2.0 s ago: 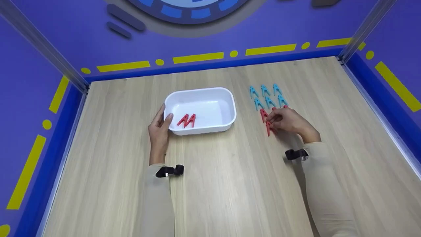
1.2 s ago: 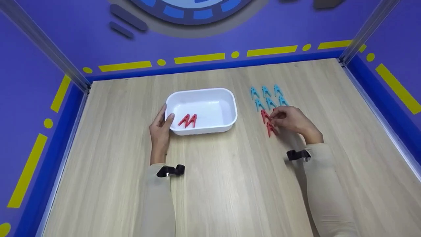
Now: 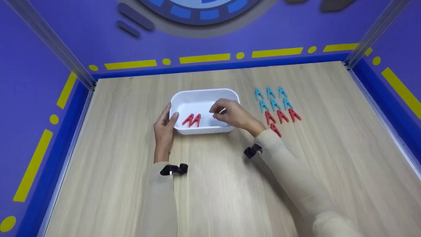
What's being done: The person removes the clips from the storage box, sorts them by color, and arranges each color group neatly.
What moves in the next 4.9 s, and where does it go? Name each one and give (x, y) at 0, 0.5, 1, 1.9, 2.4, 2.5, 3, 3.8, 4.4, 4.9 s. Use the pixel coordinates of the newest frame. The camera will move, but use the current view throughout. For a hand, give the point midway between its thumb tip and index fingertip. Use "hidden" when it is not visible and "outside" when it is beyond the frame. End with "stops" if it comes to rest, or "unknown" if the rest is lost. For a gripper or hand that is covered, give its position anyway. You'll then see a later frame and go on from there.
red clothespin: (196, 120) (196, 120) (197, 120) (198, 121) (203, 117) (204, 117) (213, 117) (232, 119) (248, 116) (263, 114)
right hand: (215, 117) (205, 118) (202, 119) (203, 122) (208, 117) (210, 117) (220, 118) (239, 121) (254, 119) (269, 117)

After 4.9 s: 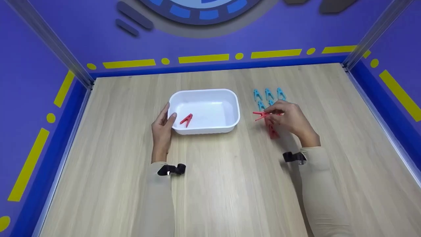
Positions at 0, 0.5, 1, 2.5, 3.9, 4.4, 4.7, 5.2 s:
red clothespin: (261, 115) (272, 117) (276, 120) (284, 132) (286, 129) stops
right hand: (268, 118) (280, 119) (284, 122) (289, 131) (287, 127) (288, 122) (276, 117) (242, 116)

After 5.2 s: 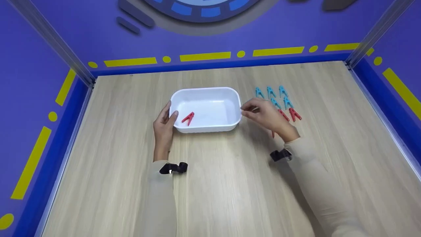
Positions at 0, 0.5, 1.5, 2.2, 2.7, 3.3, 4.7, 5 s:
red clothespin: (189, 118) (189, 118) (189, 118) (189, 117) (189, 118) (190, 120) (222, 113) (232, 114)
right hand: (244, 115) (232, 114) (205, 119) (198, 119) (196, 120) (198, 121) (230, 115) (240, 117)

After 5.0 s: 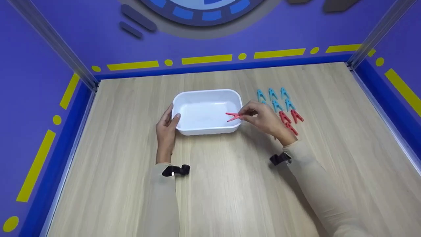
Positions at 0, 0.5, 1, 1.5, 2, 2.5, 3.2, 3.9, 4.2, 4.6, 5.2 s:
red clothespin: (234, 117) (253, 120) (272, 125) (286, 128) (299, 130) (305, 130) (304, 130) (305, 133) (305, 133) (305, 132) (303, 128)
right hand: (242, 119) (261, 123) (280, 129) (294, 131) (307, 133) (313, 133) (310, 132) (308, 128) (307, 131) stops

